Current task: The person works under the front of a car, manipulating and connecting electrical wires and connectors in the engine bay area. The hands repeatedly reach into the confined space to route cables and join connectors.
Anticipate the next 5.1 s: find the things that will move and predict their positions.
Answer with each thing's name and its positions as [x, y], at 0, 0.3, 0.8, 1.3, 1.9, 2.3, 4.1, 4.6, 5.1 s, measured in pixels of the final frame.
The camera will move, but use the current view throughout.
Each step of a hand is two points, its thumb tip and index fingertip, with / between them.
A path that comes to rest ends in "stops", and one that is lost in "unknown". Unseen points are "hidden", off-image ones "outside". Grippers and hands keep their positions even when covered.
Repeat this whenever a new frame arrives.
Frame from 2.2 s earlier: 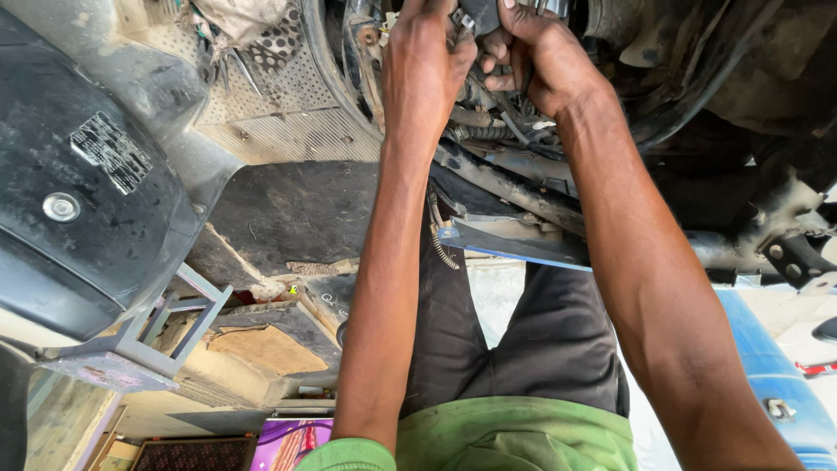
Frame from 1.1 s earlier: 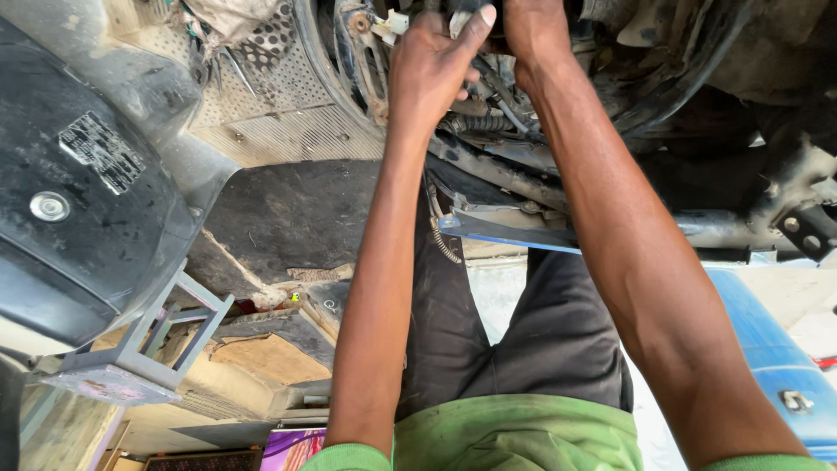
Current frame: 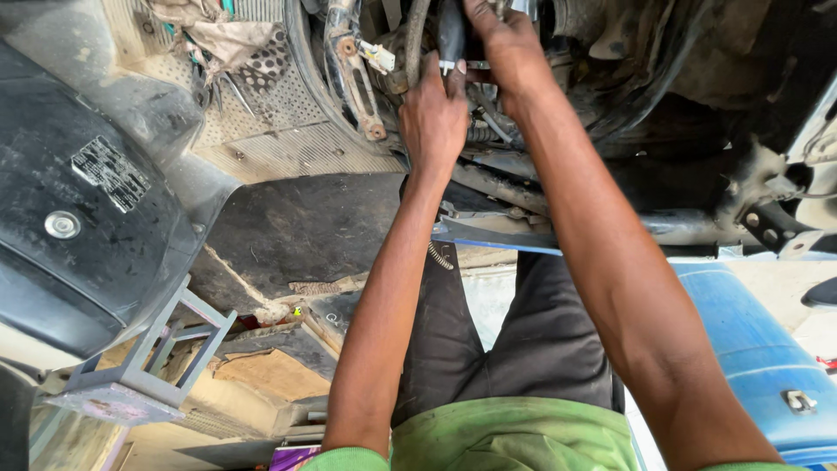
black-sleeved wiring harness with white connectors: [451, 42] [453, 27] [462, 50] [455, 50] [461, 39] [460, 18] [481, 8] [477, 9] [454, 11]
left hand: [461, 69]/[448, 67] [458, 62]/[454, 71] [475, 81]/[463, 92] [463, 75]/[475, 100] [459, 56]/[475, 81] [459, 12]/[441, 15] [441, 7]/outside [439, 7]/outside [440, 26]/[436, 14]
right hand: [476, 5]/[485, 16] [464, 20]/[480, 12] [465, 0]/[454, 21] [462, 12]/[456, 45] outside/[475, 4] outside/[468, 12] outside outside/[487, 0] outside/[466, 20]

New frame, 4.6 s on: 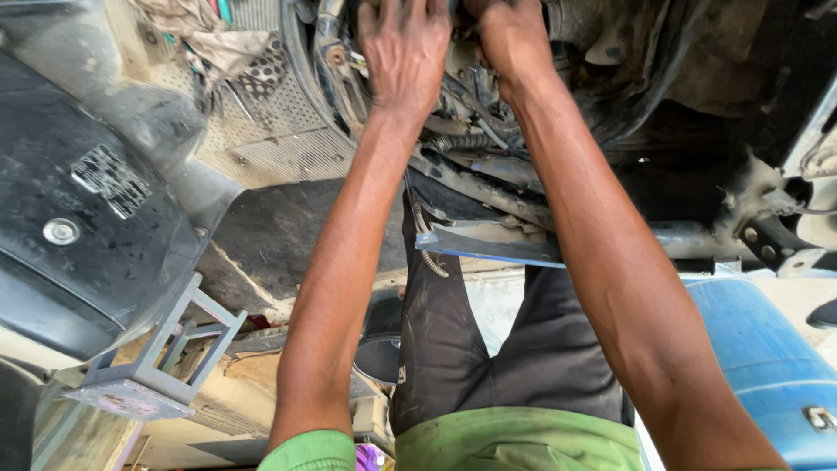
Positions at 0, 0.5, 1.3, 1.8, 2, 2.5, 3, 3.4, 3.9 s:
black-sleeved wiring harness with white connectors: [462, 13] [438, 17] [450, 23] [435, 232] [431, 236] [413, 211] [368, 96] [355, 100] [342, 89]
left hand: [423, 13]/outside [424, 33]/[419, 21] [440, 71]/[424, 39] [433, 243]/[420, 246] [428, 261]/[413, 262] [415, 230]/[402, 226] [358, 131]/[360, 101] [221, 118]/[212, 112] [311, 107]/[293, 73]
right hand: outside/[471, 5] outside/[451, 25] outside/[463, 31] [443, 209]/[473, 211] [449, 214]/[474, 195] [427, 199]/[432, 183] [377, 119]/[359, 91] [354, 61]/[345, 58] [353, 57]/[345, 56]

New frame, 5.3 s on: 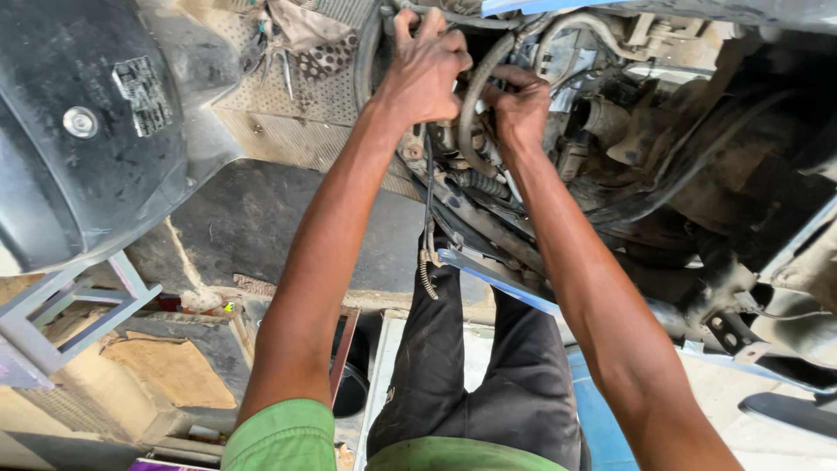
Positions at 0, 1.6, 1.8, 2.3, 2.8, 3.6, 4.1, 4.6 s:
black-sleeved wiring harness with white connectors: [489, 89] [481, 48] [466, 60] [466, 77] [461, 76] [466, 75] [464, 70] [462, 60]
white plug with yellow wires: hidden hidden hidden hidden [438, 79] [438, 88] [449, 66] [455, 66]
left hand: [444, 101]/[459, 68] [445, 38]/[436, 39] [415, 15]/[408, 20] [412, 64]/[419, 74] [419, 74]/[430, 81] [411, 93]/[421, 83] [416, 70]/[423, 63] [418, 62]/[417, 60]
right hand: [477, 89]/[480, 69] [497, 51]/[490, 45] [488, 50]/[483, 41] [487, 73]/[488, 57] [471, 95]/[477, 50] [475, 91]/[486, 61] [467, 88]/[478, 59] [454, 75]/[464, 51]

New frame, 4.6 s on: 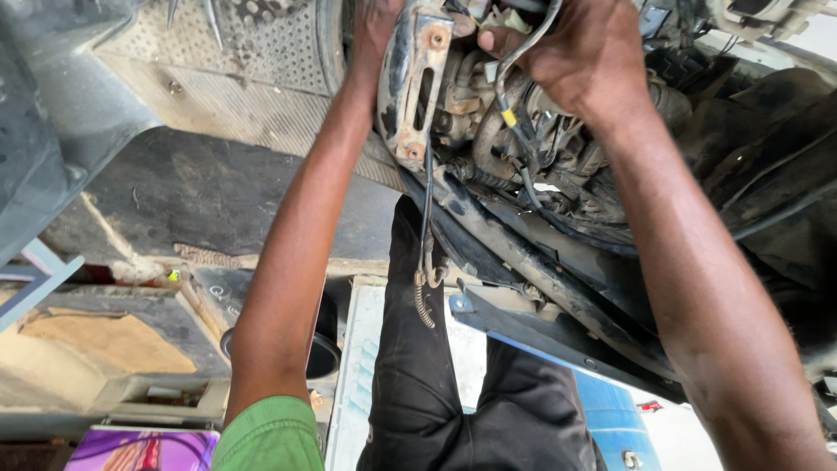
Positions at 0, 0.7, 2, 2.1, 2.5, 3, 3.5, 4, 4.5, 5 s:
black-sleeved wiring harness with white connectors: [505, 21] [501, 25] [482, 19] [481, 18] [482, 19] [485, 12] [489, 15] [492, 21] [515, 40] [505, 37]
white plug with yellow wires: [476, 8] [487, 35] [472, 28] [473, 27] [493, 35] [502, 28] [499, 28] hidden hidden hidden
thin black cable with yellow marking: [509, 118] [509, 118] [509, 118] [509, 118] [509, 118] [509, 118] [509, 118] [509, 118] [519, 127] [606, 79]
left hand: outside [479, 35]/outside [459, 27]/[445, 2] [459, 28]/[445, 3] [472, 24]/[461, 3] [476, 21]/outside [470, 35]/[480, 6] [469, 25]/[484, 10] [502, 101]/[490, 70] [530, 185]/[526, 163]
right hand: [491, 45]/[509, 3] [500, 51]/[504, 10] [505, 29]/[515, 28] [505, 28]/[518, 30] [497, 25]/[511, 15] [487, 25]/[509, 6] [500, 24]/[509, 7] [488, 28]/[494, 32] [533, 55]/[543, 34] [461, 135]/[399, 132]

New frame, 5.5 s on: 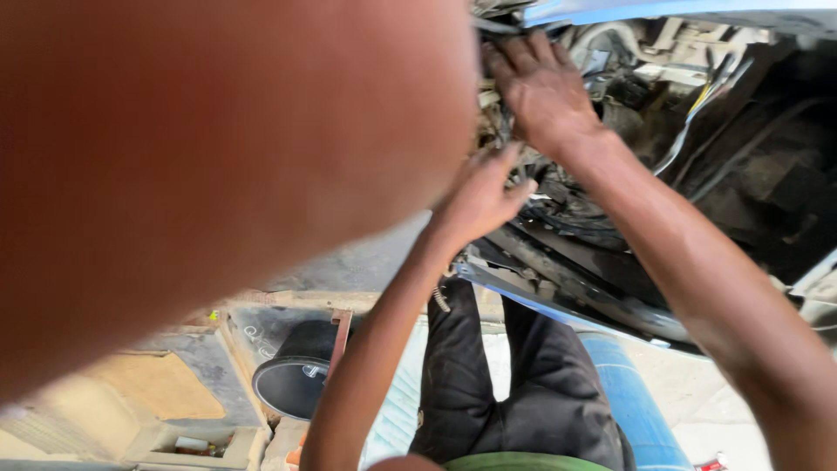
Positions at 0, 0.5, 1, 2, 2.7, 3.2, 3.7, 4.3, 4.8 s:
thin black cable with yellow marking: [693, 111] [748, 248] stops
left hand: [529, 180]/[514, 138] [452, 108]/[460, 86] [482, 84]/[481, 95] [493, 78]/[486, 83] [475, 90]/[484, 76] [488, 84]/[487, 66] [471, 70]/[457, 49] [473, 78]/[451, 56] [472, 64]/[453, 39]
right hand: [524, 118]/[501, 58] [489, 93]/[494, 51] [507, 106]/[487, 59] [509, 50]/[518, 43] [504, 62]/[501, 48] [519, 65]/[497, 60] [511, 80]/[498, 51] [514, 66]/[511, 58] [496, 80]/[498, 57]

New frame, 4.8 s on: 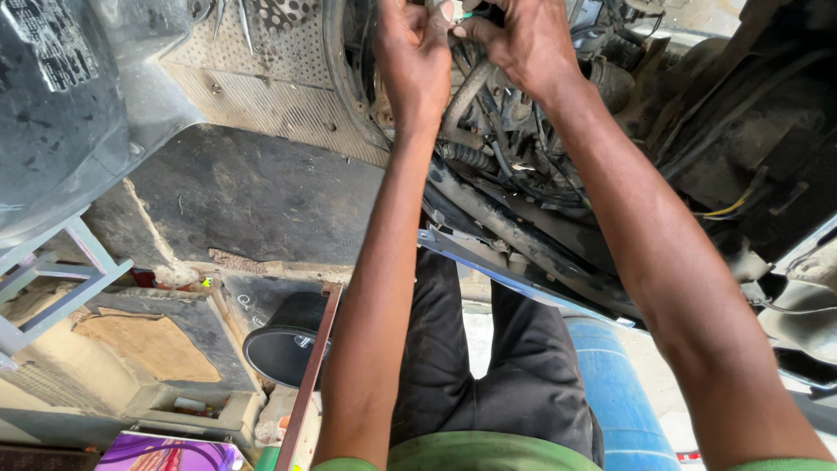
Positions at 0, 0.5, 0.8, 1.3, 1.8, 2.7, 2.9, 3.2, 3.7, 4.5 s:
black-sleeved wiring harness with white connectors: [463, 12] [460, 8] [454, 13] [436, 18] [439, 22] [443, 30] [437, 9] [431, 5] [445, 9] [447, 16]
white plug with yellow wires: hidden hidden hidden hidden hidden [425, 9] [412, 6] outside [422, 1] [429, 16]
left hand: [439, 6]/outside outside [439, 0]/outside [349, 31]/[361, 3] [382, 32]/[386, 9] [360, 33]/outside [372, 2]/[404, 2] outside outside/[415, 7] outside/[421, 3]
right hand: [464, 23]/outside outside/[483, 8] [492, 15]/[484, 21] [475, 21]/[475, 20] unknown

